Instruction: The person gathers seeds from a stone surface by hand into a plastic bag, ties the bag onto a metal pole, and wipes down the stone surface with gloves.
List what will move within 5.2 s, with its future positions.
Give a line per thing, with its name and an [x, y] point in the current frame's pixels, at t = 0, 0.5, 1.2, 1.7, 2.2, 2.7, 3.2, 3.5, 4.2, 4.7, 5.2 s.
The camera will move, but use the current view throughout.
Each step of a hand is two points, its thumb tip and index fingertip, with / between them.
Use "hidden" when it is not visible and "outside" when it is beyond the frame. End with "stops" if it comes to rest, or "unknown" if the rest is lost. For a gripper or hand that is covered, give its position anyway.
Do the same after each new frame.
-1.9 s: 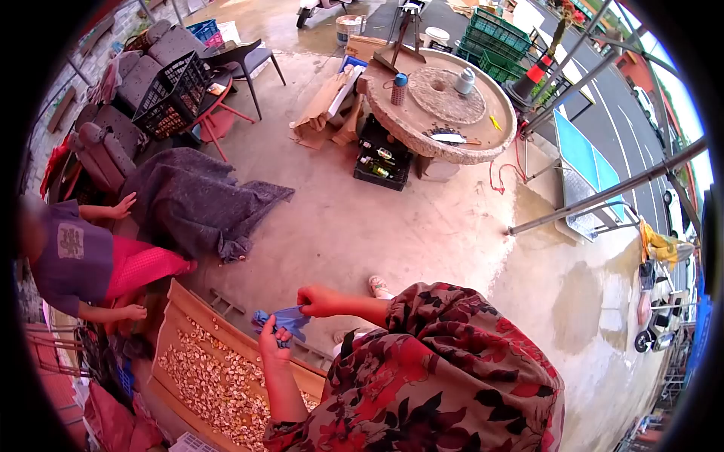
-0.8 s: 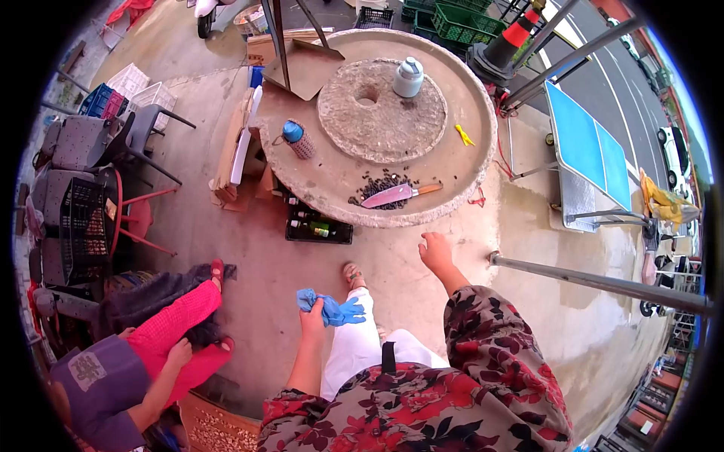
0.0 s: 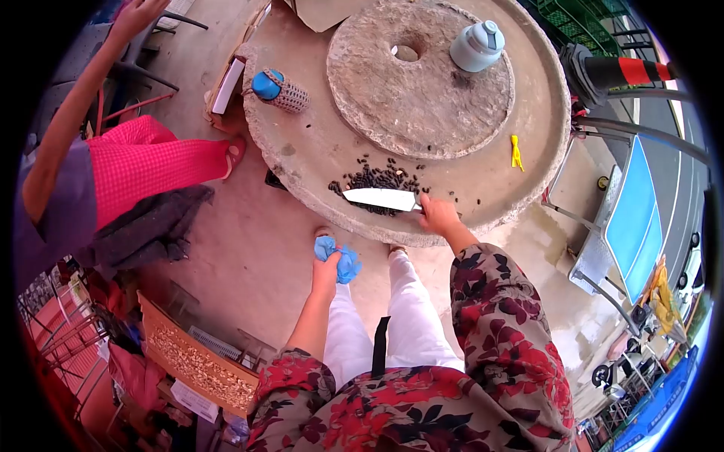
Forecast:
blue rubber gloves: [338, 259] [371, 267] [345, 255] [388, 197] stops
kitchen knife with wooden handle: [396, 201] [362, 226] [399, 192] [408, 197] stops
left hand: [340, 254]/[338, 246] [380, 252]/[381, 257] [349, 247]/[346, 245] [319, 200]/[278, 174] unknown
right hand: [425, 214]/[425, 204] [390, 261]/[392, 247] [425, 210]/[425, 201] [455, 206]/[467, 193] unknown

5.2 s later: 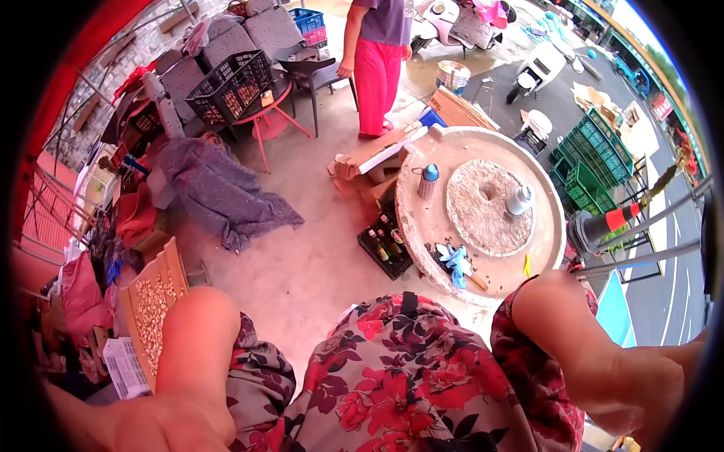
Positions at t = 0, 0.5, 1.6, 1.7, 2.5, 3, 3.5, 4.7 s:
blue-capped bottle in woven sleeve: [428, 181] [428, 181] [428, 178] [429, 179] [340, 254] [247, 222] [217, 245] [189, 391]

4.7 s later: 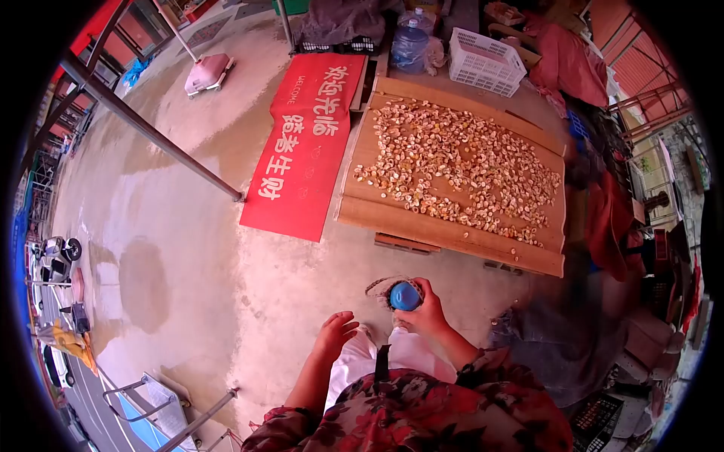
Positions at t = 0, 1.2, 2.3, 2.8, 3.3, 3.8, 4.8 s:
blue-capped bottle in woven sleeve: [403, 297] [302, 103] [305, 90] [305, 90] [305, 90] hidden hidden
left hand: [344, 315]/[349, 313] [269, 83]/[273, 93] [287, 84]/[288, 90] [282, 86]/[283, 91] [307, 77]/[311, 82] [321, 78]/[322, 86] [276, 384]/[277, 385]
right hand: [399, 310]/[412, 284] [293, 95]/[305, 87] [298, 86]/[309, 79] [297, 81]/[308, 72] [312, 81]/[325, 83] [323, 117]/[323, 123] [206, 416]/[215, 413]

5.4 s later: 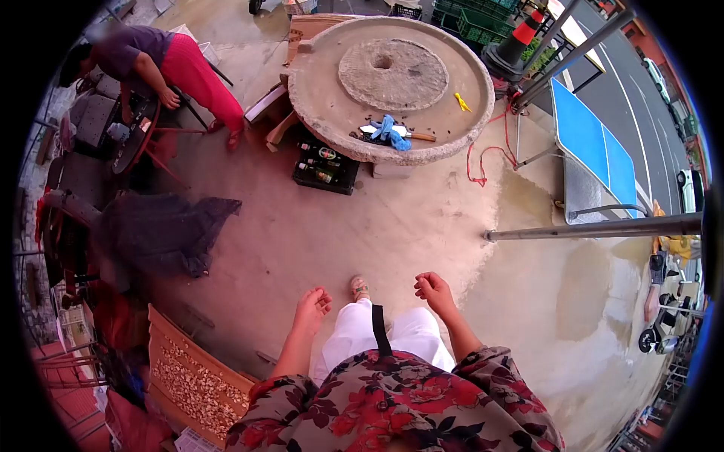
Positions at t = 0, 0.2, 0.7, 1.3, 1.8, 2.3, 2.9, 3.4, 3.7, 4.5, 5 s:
blue rubber gloves: [390, 132] [390, 132] [390, 132] [392, 123] [407, 123] [400, 141] [357, 145] [367, 138] [347, 127] [367, 144] [383, 147]
kitchen knife with wooden handle: [402, 132] [402, 132] [402, 132] [399, 132] [431, 109] [465, 99] stops
left hand: [318, 291]/[321, 290] [344, 188]/[341, 186] [409, 139]/[398, 119] [396, 131]/[397, 126] [401, 120]/[402, 118] [394, 133]/[397, 133] [348, 136]/[343, 132] [361, 132]/[363, 126] [365, 120]/[366, 112] [358, 139]/[360, 133] [376, 137]/[379, 135]
right hand: [420, 279]/[416, 279] [446, 216]/[443, 215] [429, 130]/[430, 124] [418, 136]/[419, 130] [435, 125]/[441, 124] [459, 109]/[467, 111] [402, 122]/[407, 117] [404, 120]/[405, 113] [384, 122]/[389, 112] [396, 138]/[398, 132] [445, 127]/[447, 124]

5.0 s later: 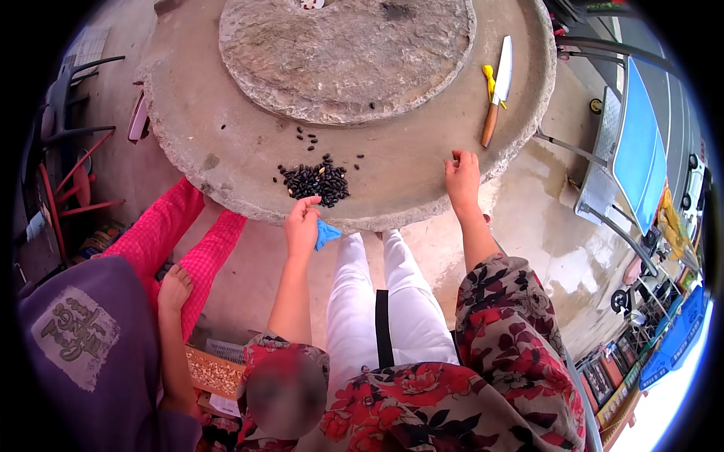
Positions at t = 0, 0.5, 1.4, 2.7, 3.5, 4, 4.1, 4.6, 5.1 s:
blue rubber gloves: [326, 234] [328, 234] [314, 231] [416, 174] stops
pile of black seeds: [316, 182] [310, 182] [300, 181] [313, 175] [317, 167] [313, 174] [309, 175] [306, 187] [291, 186]
handful of black seeds: hidden hidden hidden [314, 182] [304, 182] [275, 193] [268, 196] [268, 197] [266, 202]
left hand: [311, 213]/[317, 199] [313, 215]/[318, 202] [290, 209]/[294, 201] [316, 195]/[305, 169] [297, 171]/[305, 169] [264, 179]/[268, 178] [256, 182]/[259, 180] [254, 185]/[256, 184] [254, 191]/[255, 190]
right hand: [449, 161]/[454, 154] [339, 181]/[338, 171] [317, 196]/[317, 168] [325, 190]/[319, 165] [300, 224]/[290, 197] [323, 186]/[326, 145] [312, 188]/[309, 148] [322, 179]/[311, 166] [303, 191]/[302, 182]

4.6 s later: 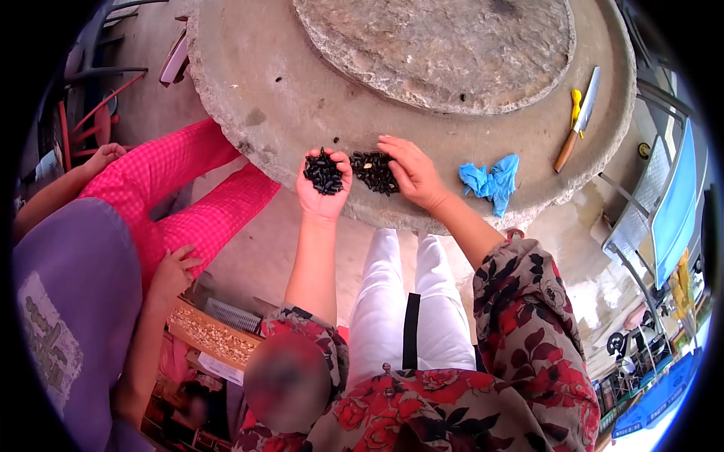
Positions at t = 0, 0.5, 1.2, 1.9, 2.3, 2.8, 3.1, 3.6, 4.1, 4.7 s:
pile of black seeds: [374, 172] [357, 166] [364, 174] stops
handful of black seeds: [324, 173] [320, 178] [319, 181] [310, 202] [358, 204] [419, 211] [444, 222] [437, 261] hidden hidden
left hand: [308, 155]/[313, 155] [306, 162]/[310, 161] [306, 163]/[310, 162] [293, 177]/[300, 178] [337, 177]/[344, 180] [394, 172]/[408, 179] [421, 182]/[437, 189] [409, 223]/[427, 232] [362, 204]/[383, 188] [388, 196]/[401, 182]
right hand: [393, 166]/[384, 148] [365, 174]/[367, 163] [373, 166]/[375, 160] [403, 173]/[397, 167] [472, 157]/[463, 150] [526, 157]/[520, 156] [533, 160]/[529, 158] [562, 147]/[551, 84] [361, 291]/[347, 274] [375, 261]/[360, 251]

